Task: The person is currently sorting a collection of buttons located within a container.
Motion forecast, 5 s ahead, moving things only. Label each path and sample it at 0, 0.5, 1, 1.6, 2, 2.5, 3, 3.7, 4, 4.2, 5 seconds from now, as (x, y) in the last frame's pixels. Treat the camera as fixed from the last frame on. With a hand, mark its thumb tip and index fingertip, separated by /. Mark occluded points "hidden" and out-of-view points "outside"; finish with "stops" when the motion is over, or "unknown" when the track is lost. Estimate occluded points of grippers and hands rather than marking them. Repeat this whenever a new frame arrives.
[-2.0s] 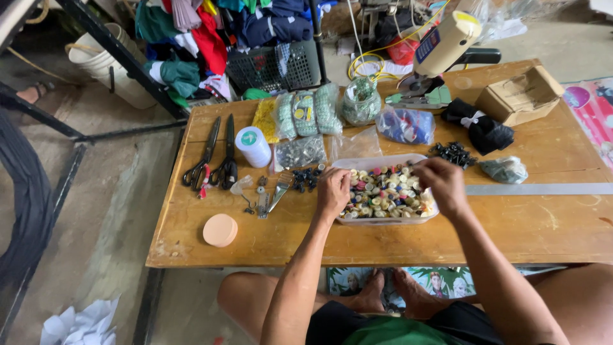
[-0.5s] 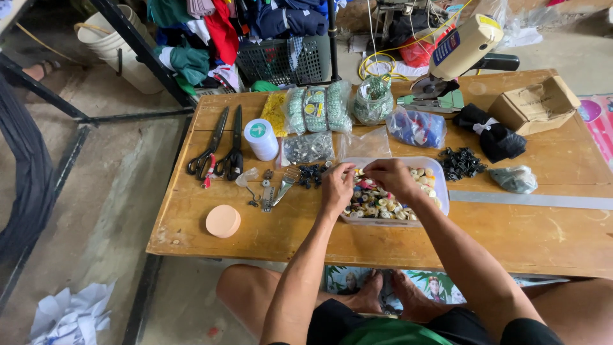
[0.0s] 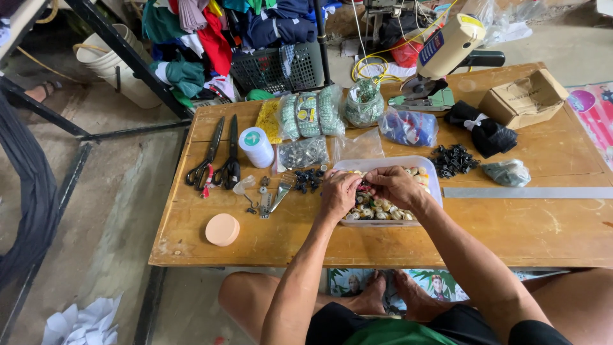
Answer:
small dark button: hidden hidden hidden (337, 171) (299, 178) hidden hidden hidden hidden hidden hidden
left hand: (360, 180)/(359, 179) (353, 179)/(356, 178) (354, 193)/(357, 193) (340, 170)/(343, 167) (299, 176)/(299, 172) (345, 174)/(350, 176) (360, 187)/(363, 185) (367, 195)/(368, 194) (367, 198)/(368, 195) (363, 187)/(365, 188) (349, 176)/(360, 177)
right hand: (367, 177)/(366, 180) (368, 185)/(366, 181) (371, 192)/(373, 190) (384, 191)/(386, 191) (385, 191)/(385, 191) (383, 192)/(383, 191) (391, 180)/(390, 177) (383, 192)/(382, 189) (383, 201)/(382, 187) (384, 189)/(385, 180) (384, 185)/(384, 183)

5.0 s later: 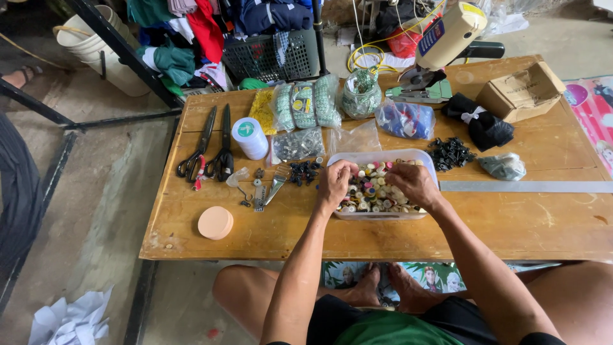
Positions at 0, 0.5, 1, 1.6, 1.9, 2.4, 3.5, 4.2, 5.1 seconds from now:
left hand: (348, 169)/(359, 169) (334, 166)/(346, 165) (333, 165)/(346, 167) (334, 164)/(346, 167) (335, 164)/(347, 167) (336, 165)/(349, 167) (353, 181)/(359, 177) (353, 184)/(356, 190) (352, 182)/(360, 178)
right hand: (384, 178)/(384, 176) (349, 186)/(348, 183) (359, 184)/(358, 179) (358, 195)/(355, 185) (383, 166)/(381, 162) (361, 196)/(360, 193) (384, 184)/(381, 173) (418, 177)/(412, 171) (388, 171)/(383, 170)

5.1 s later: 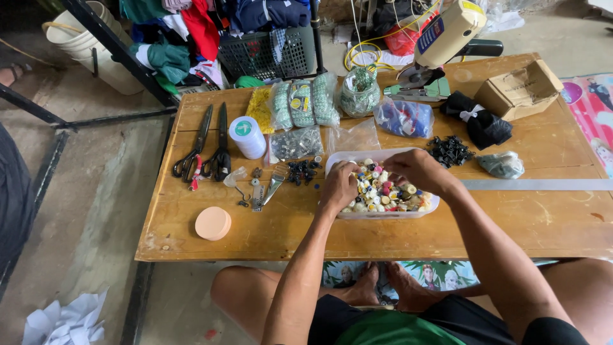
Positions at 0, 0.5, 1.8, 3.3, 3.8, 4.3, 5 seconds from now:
small black plastic fastener: hidden hidden hidden hidden hidden (373, 175) (459, 151)
left hand: (351, 178)/(359, 174) (353, 178)/(363, 180) (364, 182)/(367, 181) (362, 180)/(363, 177) (362, 181)/(363, 176) (363, 178)/(363, 178) (372, 174)/(377, 174)
right hand: (388, 168)/(382, 166) (384, 186)/(382, 180) (398, 181)/(402, 180) (392, 174)/(381, 169) (378, 177)/(375, 173) (372, 176)/(371, 179) (462, 150)/(459, 150)

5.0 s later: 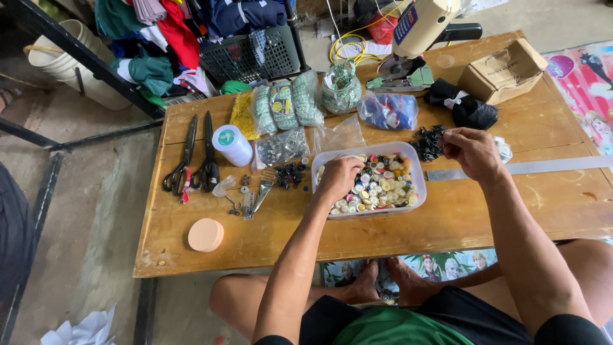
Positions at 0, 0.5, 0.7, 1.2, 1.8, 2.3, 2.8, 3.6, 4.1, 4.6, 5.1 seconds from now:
small dark button: hidden hidden (365, 160) (296, 160) hidden hidden hidden hidden hidden hidden hidden
round black button: hidden hidden hidden hidden (351, 178) (357, 172) (357, 174) (310, 160) (280, 169) hidden hidden
left hand: (359, 168)/(364, 167) (366, 178)/(366, 176) (366, 164)/(367, 165) (297, 160)/(297, 157) (304, 166)/(306, 163) (356, 177)/(358, 169) (356, 178)/(355, 171) (312, 163)/(312, 158) (282, 169)/(283, 166) (349, 175)/(352, 171) (348, 172)/(352, 169)
right hand: (446, 136)/(444, 136) (445, 139)/(443, 138) (446, 139)/(445, 137) (395, 156)/(392, 150) (353, 182)/(351, 179) (359, 169)/(361, 177) (361, 171)/(361, 174) (374, 166)/(376, 163) (375, 164)/(373, 161) (364, 174)/(364, 169) (367, 172)/(367, 171)

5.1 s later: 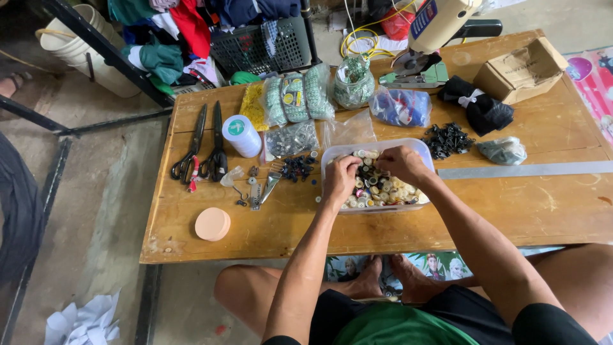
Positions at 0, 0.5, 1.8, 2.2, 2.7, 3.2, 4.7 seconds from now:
small black plastic fastener: hidden hidden (371, 166) (443, 134) (436, 134) hidden hidden
left hand: (357, 165)/(362, 162) (358, 176)/(366, 169) (368, 172)/(371, 162) (362, 167)/(367, 166) (367, 176)/(368, 173) (357, 157)/(361, 158) (351, 167)/(353, 164)
right hand: (377, 165)/(376, 165) (369, 180)/(367, 175) (373, 173)/(371, 171) (444, 132)/(444, 134) (437, 132)/(437, 128) (369, 165)/(365, 162) (365, 170)/(366, 167)

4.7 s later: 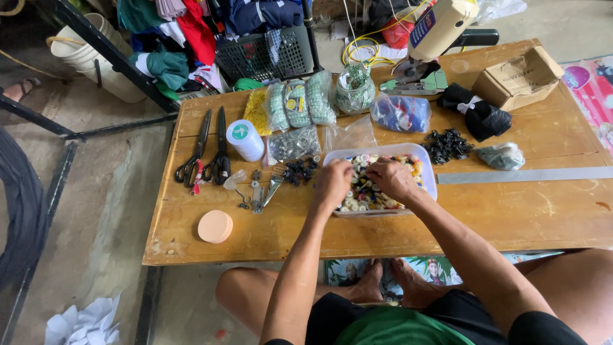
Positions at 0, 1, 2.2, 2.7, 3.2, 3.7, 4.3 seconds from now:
left hand: (353, 173)/(355, 170) (361, 168)/(364, 170) (361, 176)/(362, 176) (360, 182)/(365, 177) (360, 178)/(369, 176) (362, 180)/(365, 181) (361, 181)/(367, 181)
right hand: (367, 176)/(368, 174) (364, 178)/(363, 171) (375, 183)/(372, 180) (371, 186)/(367, 180) (376, 175)/(373, 168) (377, 187)/(372, 180) (375, 183)/(374, 178)

